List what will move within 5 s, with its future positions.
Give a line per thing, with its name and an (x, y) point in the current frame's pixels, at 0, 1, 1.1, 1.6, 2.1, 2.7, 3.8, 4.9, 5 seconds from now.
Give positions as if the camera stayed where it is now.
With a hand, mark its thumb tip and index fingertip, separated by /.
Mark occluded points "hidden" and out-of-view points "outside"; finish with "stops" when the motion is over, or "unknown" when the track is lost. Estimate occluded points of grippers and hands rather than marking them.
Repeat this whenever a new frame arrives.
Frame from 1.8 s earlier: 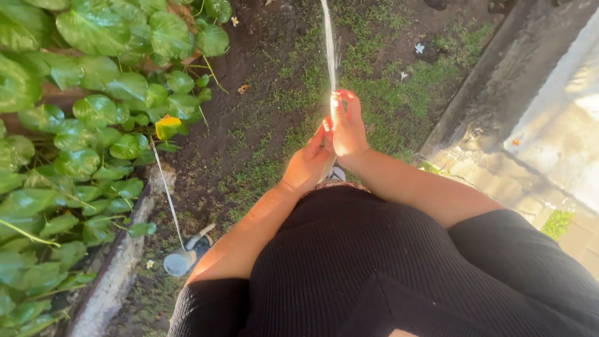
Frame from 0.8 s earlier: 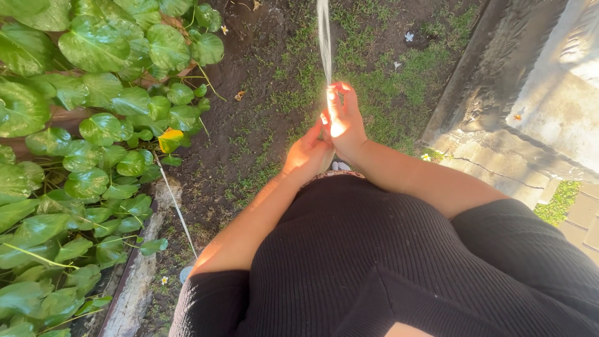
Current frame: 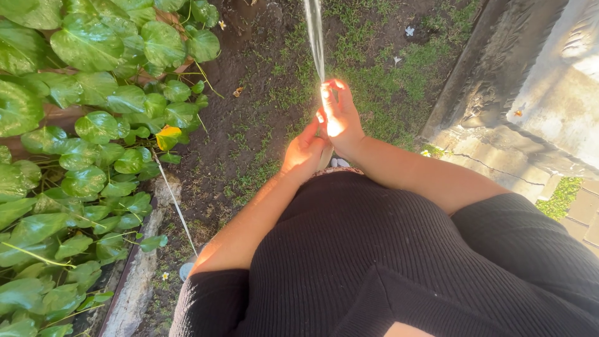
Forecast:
pale garden hose: (326, 156) (314, 161) (312, 162) (304, 168) (316, 161) (355, 123) (374, 90) (351, 91) (350, 93)
left hand: (322, 143)/(319, 116) (311, 146)/(311, 120) (310, 148)/(309, 121) (302, 151)/(304, 126) (314, 144)/(318, 118) (356, 111)/(357, 83) (377, 59)/(379, 45) (341, 54)/(347, 35) (340, 53)/(347, 35)
right hand: (325, 90)/(324, 84) (312, 95)/(312, 88) (310, 97)/(310, 90) (304, 105)/(307, 96) (318, 99)/(318, 90) (356, 55)/(353, 50) outside (354, 18)/(349, 16) (353, 19)/(347, 19)

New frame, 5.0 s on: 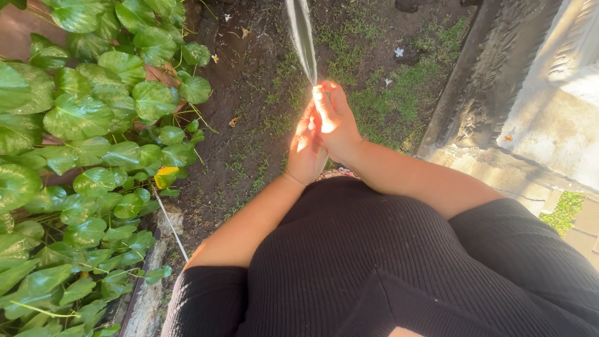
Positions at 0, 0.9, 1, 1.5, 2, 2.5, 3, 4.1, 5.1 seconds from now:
pale garden hose: (324, 157) (320, 156) (320, 157) (320, 160) (315, 166) (309, 175) (310, 185) stops
left hand: (310, 124)/(318, 100) (308, 120)/(317, 100) (307, 119)/(319, 100) (308, 119)/(321, 103) (295, 123)/(313, 104) (284, 131)/(298, 120) (280, 143)/(291, 125) (278, 148)/(289, 130) (278, 145)/(289, 133)
right hand: (320, 93)/(316, 89) (319, 91)/(315, 89) (319, 92)/(316, 90) (322, 95)/(320, 95) (311, 99)/(307, 95) (295, 110)/(290, 104) (283, 124)/(279, 118) (283, 130)/(276, 124) (279, 128)/(275, 127)

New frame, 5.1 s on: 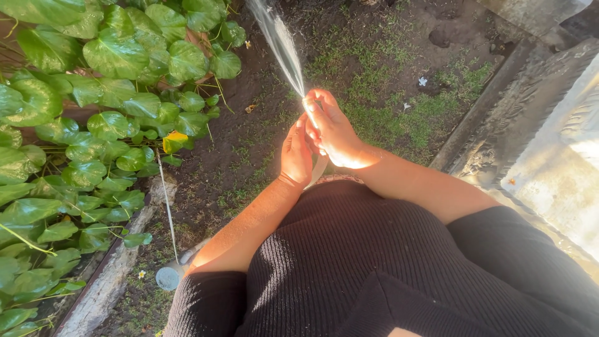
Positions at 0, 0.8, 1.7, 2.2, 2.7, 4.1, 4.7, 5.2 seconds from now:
pale garden hose: (319, 168) (319, 167) (320, 168) (320, 168) (321, 168) (331, 167) (337, 165) (341, 166)
left hand: (300, 123)/(313, 116) (301, 123)/(315, 115) (303, 123)/(318, 115) (301, 122)/(317, 115) (302, 123)/(318, 116) (320, 119)/(331, 114) (330, 118)/(345, 119) (337, 119)/(353, 120)
right hand: (311, 101)/(305, 101) (312, 101)/(306, 98) (312, 103)/(307, 101) (314, 106)/(307, 100) (315, 107)/(310, 100) (336, 102)/(332, 98) (349, 102)/(345, 98) (356, 105)/(352, 100)

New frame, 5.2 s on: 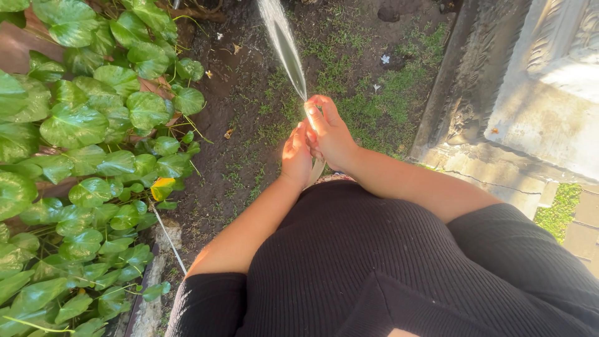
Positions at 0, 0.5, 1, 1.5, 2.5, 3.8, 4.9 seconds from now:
pale garden hose: (317, 168) (317, 168) (315, 172) (316, 186) (303, 244) outside outside
left hand: (300, 125)/(316, 121) (302, 124)/(317, 121) (296, 129)/(311, 137) (279, 148)/(293, 138) (259, 226)/(259, 207) outside outside
right hand: (310, 108)/(306, 104) (312, 107)/(308, 103) (306, 111)/(302, 105) (284, 143)/(274, 134) (251, 230)/(242, 225) outside outside

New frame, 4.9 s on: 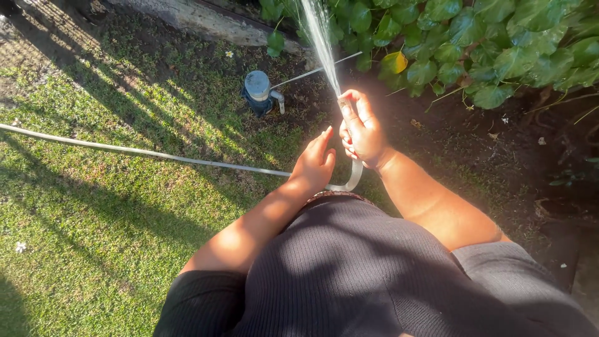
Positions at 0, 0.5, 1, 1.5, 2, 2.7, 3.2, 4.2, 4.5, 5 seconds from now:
pale garden hose: (355, 175) (348, 175) (350, 175) (352, 176) (350, 174) (347, 182) (362, 190) (413, 247) (402, 242) (327, 220)
left hand: (333, 152)/(329, 128) (327, 150)/(322, 127) (326, 153)/(326, 127) (331, 149)/(329, 124) (330, 146)/(330, 121) (334, 156)/(339, 133) (347, 164)/(351, 140) (391, 213)/(393, 186) (377, 210)/(377, 183) (299, 193)/(292, 169)
right hand: (344, 105)/(340, 101) (341, 102)/(336, 93) (344, 107)/(340, 99) (346, 109)/(344, 103) (346, 107)/(343, 103) (360, 122)/(360, 114) (373, 129)/(371, 120) (417, 190)/(411, 182) (400, 183)/(393, 175) (309, 157)/(307, 148)

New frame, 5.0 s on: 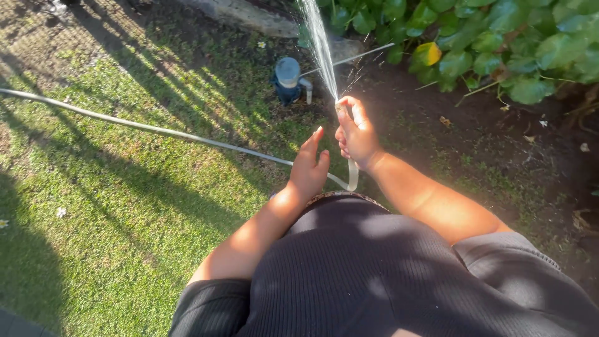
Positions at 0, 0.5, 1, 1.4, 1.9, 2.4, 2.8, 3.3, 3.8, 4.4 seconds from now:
pale garden hose: (353, 177) (306, 168) (312, 168) (322, 165) (329, 170) (330, 170) (338, 169) (362, 172) (362, 171) (346, 168)
left hand: (326, 152)/(321, 128) (282, 145)/(279, 122) (290, 142)/(294, 120) (302, 140)/(306, 118) (309, 139)/(314, 117) (310, 141)/(314, 119) (322, 141)/(328, 118) (352, 144)/(362, 123) (355, 143)/(365, 123) (334, 139)/(346, 117)
right hand: (339, 112)/(337, 105) (284, 103)/(280, 95) (300, 107)/(298, 98) (313, 101)/(310, 92) (317, 106)/(315, 99) (324, 106)/(323, 97) (342, 104)/(342, 96) (386, 108)/(385, 102) (397, 107)/(397, 104) (358, 106)/(357, 98)

